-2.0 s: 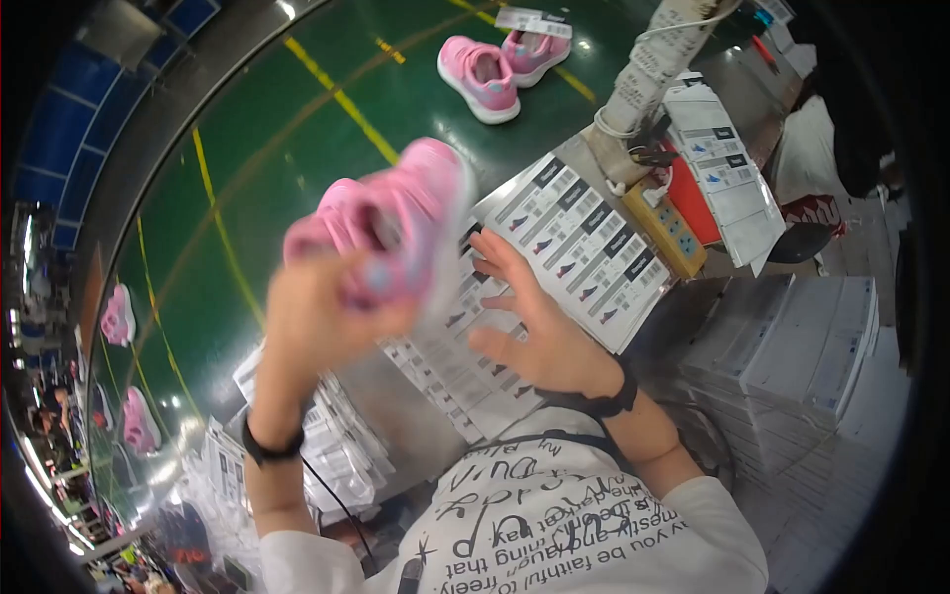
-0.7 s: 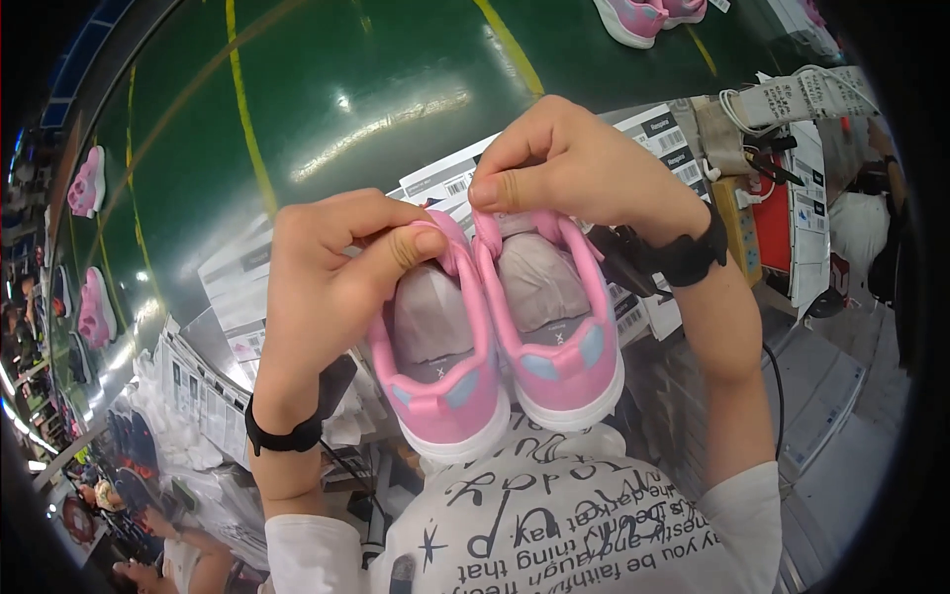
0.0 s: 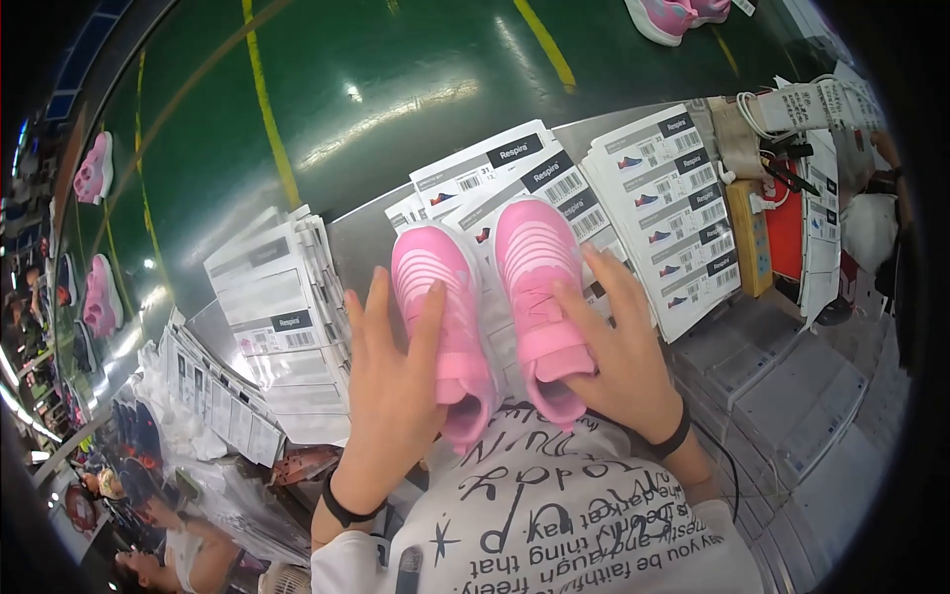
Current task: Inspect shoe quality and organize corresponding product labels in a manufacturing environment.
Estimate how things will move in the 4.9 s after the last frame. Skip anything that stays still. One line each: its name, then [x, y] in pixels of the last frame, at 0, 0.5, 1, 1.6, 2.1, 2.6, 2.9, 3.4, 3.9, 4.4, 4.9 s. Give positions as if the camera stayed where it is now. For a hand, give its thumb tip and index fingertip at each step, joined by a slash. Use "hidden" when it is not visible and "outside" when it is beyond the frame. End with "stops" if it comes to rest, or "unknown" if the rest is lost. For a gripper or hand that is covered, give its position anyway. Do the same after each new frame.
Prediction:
pink sneaker: [442, 327] outside [315, 313] [299, 118] stops
pink sneaker: [543, 304] [646, 399] [639, 293] [316, 43] [419, 39] stops
barcode label sticker: [279, 324] [279, 324] [279, 324] [279, 324] [279, 324] [278, 340] [281, 384] [299, 423] outside outside outside
empty white label backing sheets: [282, 349] [282, 349] [282, 349] [282, 349] [282, 349] [282, 349] [282, 349] [282, 349] [316, 317] [309, 336] [317, 323]
left hand: [420, 352]/[439, 284] [303, 536]/[140, 440] [369, 310]/[317, 202] [275, 215]/[263, 174] [244, 324]/[227, 330] [241, 347]/[241, 355] [228, 413]/[226, 421] [252, 445]/[223, 427] [303, 376]/[280, 381] [281, 388]/[289, 384] [288, 389]/[286, 392]
right hand: [572, 343]/[564, 282] [679, 380]/[693, 195] [604, 210]/[553, 126] [385, 121]/[386, 55] [319, 394]/[297, 358] [329, 394]/[315, 370] [368, 445]/[344, 416] [386, 312]/[395, 286] outside [347, 337]/[330, 308] [332, 303]/[330, 295]

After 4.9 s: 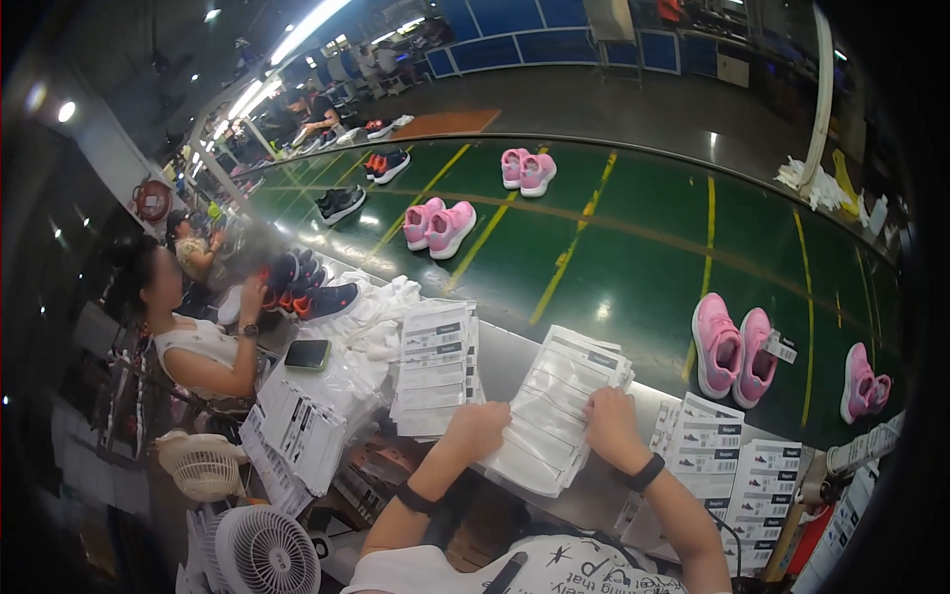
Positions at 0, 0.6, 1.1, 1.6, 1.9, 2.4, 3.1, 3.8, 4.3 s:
empty white label backing sheets: [555, 413] [534, 409] [543, 415] [532, 416] [511, 413] [501, 397] [486, 406] [476, 377] [490, 374]
stack of pink-shoe label sheets: [597, 364] [597, 364] [597, 364] [597, 364] [597, 364] [597, 364] [597, 364] [553, 398] [581, 383]
left hand: [506, 420]/[499, 420] [475, 397]/[476, 400] [502, 422]/[497, 427] [499, 404]/[501, 413] [489, 379]/[482, 379] [495, 352]/[492, 358] [464, 366]/[469, 364] [467, 337]/[481, 345] [469, 338]/[477, 343]
right hand: [586, 412]/[592, 407] [608, 392]/[612, 391] [581, 445]/[595, 442] [526, 495]/[532, 451] [537, 486]/[532, 451] [535, 498]/[525, 459] [524, 492]/[538, 443] [584, 443]/[577, 421] [636, 419]/[616, 399]

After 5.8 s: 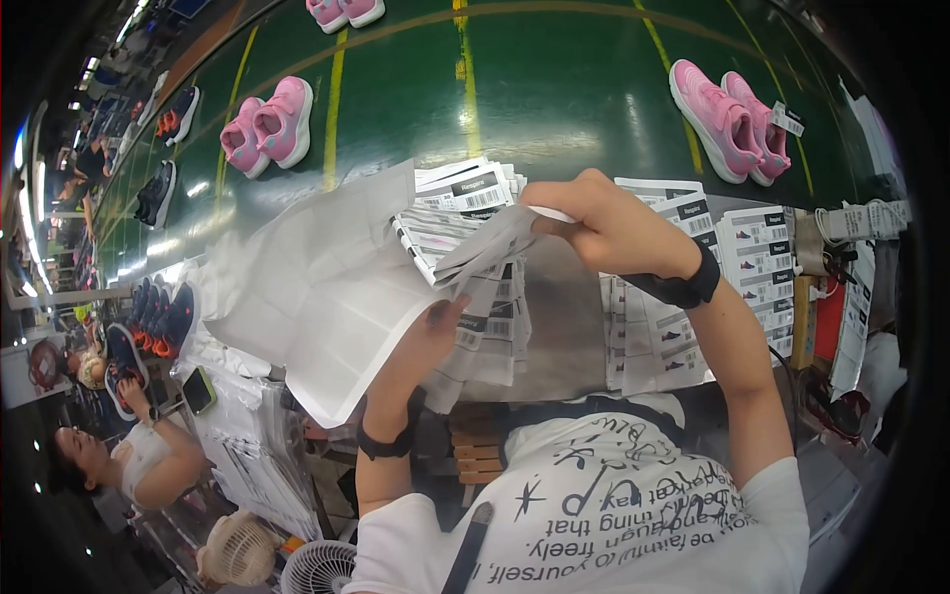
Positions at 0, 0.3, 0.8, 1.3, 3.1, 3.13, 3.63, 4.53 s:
empty white label backing sheets: [327, 290] [328, 283] [337, 276] [326, 291] [336, 355] [343, 359] [403, 347] [323, 258]
stack of pink-shoe label sheets: [468, 226] [468, 220] [478, 203] [470, 215] [465, 263] [463, 259] [457, 225] [526, 174]
left hand: [466, 300]/[447, 312] [465, 301]/[449, 303] [469, 307]/[464, 283] [463, 337]/[453, 302] [442, 323]/[435, 296] [441, 324]/[434, 297] [447, 335]/[442, 313] [463, 330]/[457, 307]
right hand: [556, 227]/[519, 216] [567, 206]/[514, 196] [565, 188]/[505, 167] [544, 196]/[500, 186] [514, 348]/[522, 338] [512, 344]/[520, 333] [487, 298]/[492, 279] [479, 259]/[472, 237]

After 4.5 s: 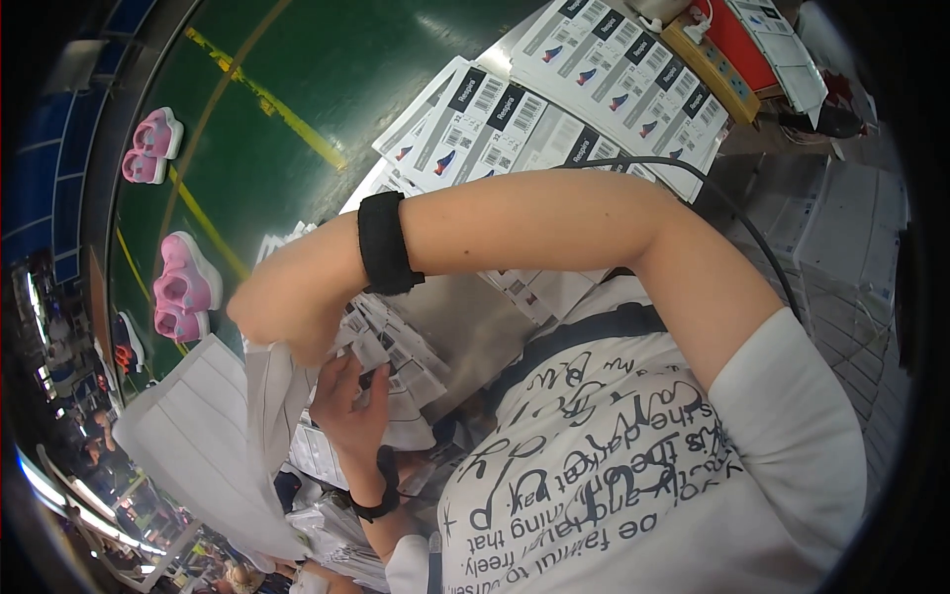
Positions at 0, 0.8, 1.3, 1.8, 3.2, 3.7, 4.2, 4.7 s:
empty white label backing sheets: [215, 445] [292, 505] [566, 92] [793, 199] hidden hidden hidden hidden
stack of pink-shoe label sheets: [285, 241] [261, 326] [329, 331] [322, 321] [296, 312] [291, 309] [292, 301] [286, 308]
left hand: [380, 371]/[358, 359] [422, 500]/[395, 458] [354, 435]/[335, 431] [349, 417]/[318, 403] [333, 397]/[317, 378] [328, 394]/[314, 374] [336, 391]/[319, 369] [314, 408]/[302, 379]
right hand: [306, 343]/[295, 326] [360, 370]/[333, 368] [702, 100]/[667, 69] [795, 238]/[787, 241] [400, 358]/[370, 337] [419, 366]/[402, 354] [383, 378]/[394, 375] [357, 358]/[383, 360]

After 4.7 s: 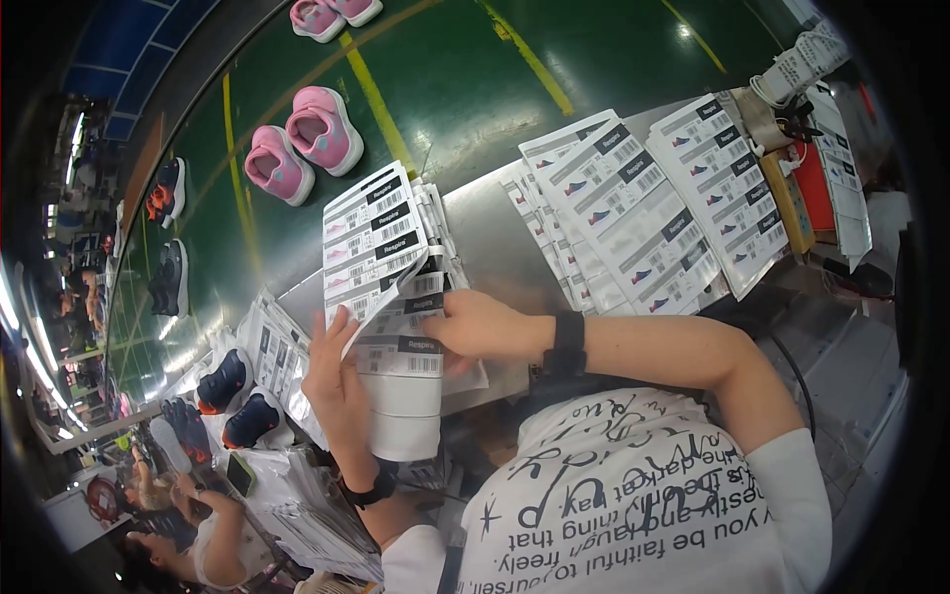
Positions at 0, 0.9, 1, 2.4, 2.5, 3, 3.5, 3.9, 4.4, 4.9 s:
stack of pink-shoe label sheets: [373, 249] [379, 270] [382, 270] [397, 270] stops
pair of pink sneakers: [303, 146] [303, 146] [303, 146] [303, 146] [290, 102] [266, 137] [303, 131] stops
pink sneaker: [315, 19] [315, 19] [315, 19] [315, 19] [315, 19] outside [521, 25] [566, 209] [554, 232] [593, 210]
pink sneaker: [356, 9] [356, 9] [356, 9] [356, 9] [356, 9] outside outside [644, 205] [645, 199] [656, 198]
left hand: [347, 355]/[352, 322] [376, 387]/[382, 350] [384, 387]/[390, 349] [383, 157]/[338, 122] [392, 138]/[357, 134] [303, 187]/[280, 183] [498, 183]/[418, 119] [590, 288]/[496, 215] [553, 263]/[559, 221] [586, 171]/[580, 173]
right hand: [419, 325]/[435, 339] [426, 260]/[440, 271] [428, 262]/[443, 271] [448, 34]/[448, 10] [441, 9]/outside [381, 10]/outside [676, 132]/[681, 95] [661, 317]/[672, 291] [645, 210]/[648, 191] [622, 162]/[622, 173]

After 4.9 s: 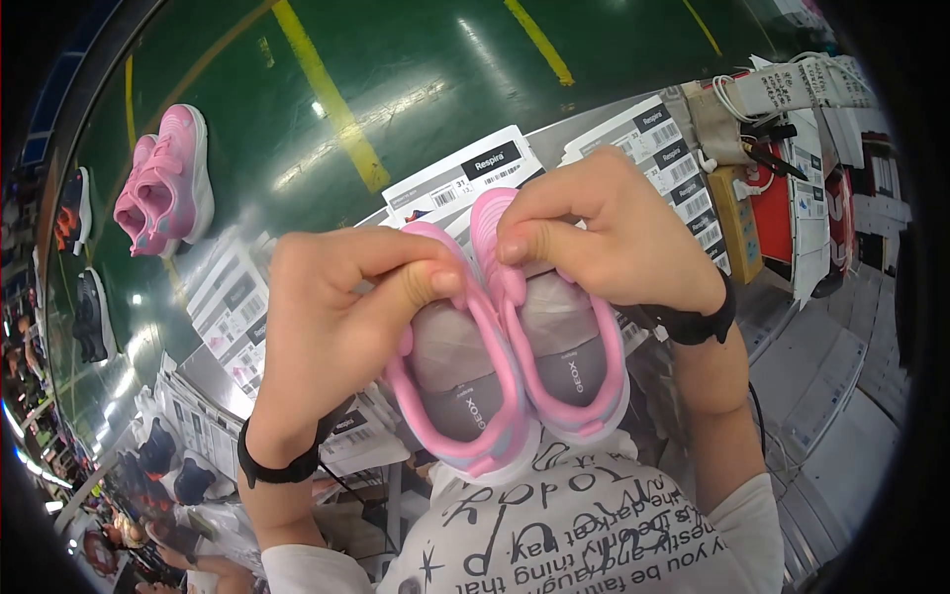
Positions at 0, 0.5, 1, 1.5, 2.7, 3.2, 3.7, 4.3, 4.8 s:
pink sneaker: [457, 356] [434, 331] [321, 330] [305, 149] [343, 123] [343, 123] [343, 123] [343, 123] [413, 40]
pink sneaker: [552, 327] [516, 301] [538, 269] [376, 90] [418, 63] stops
barcode label sticker: hidden hidden hidden [240, 351] [240, 351] [240, 351] [258, 347] [248, 308] outside
left hand: [455, 274]/[451, 267] [436, 390]/[415, 312] [255, 410]/[238, 343] [273, 196]/[272, 163] [307, 336]/[258, 277] [298, 341]/[274, 296] [286, 341]/[265, 292] [272, 330]/[253, 279] [438, 98]/[449, 48]
right hand: [513, 246]/[514, 254] [556, 351]/[532, 279] [557, 352]/[543, 299] [393, 107]/[392, 73] [316, 327]/[293, 289] [304, 317]/[297, 304] [314, 331]/[307, 311] [308, 259]/[333, 223] [488, 20]/outside

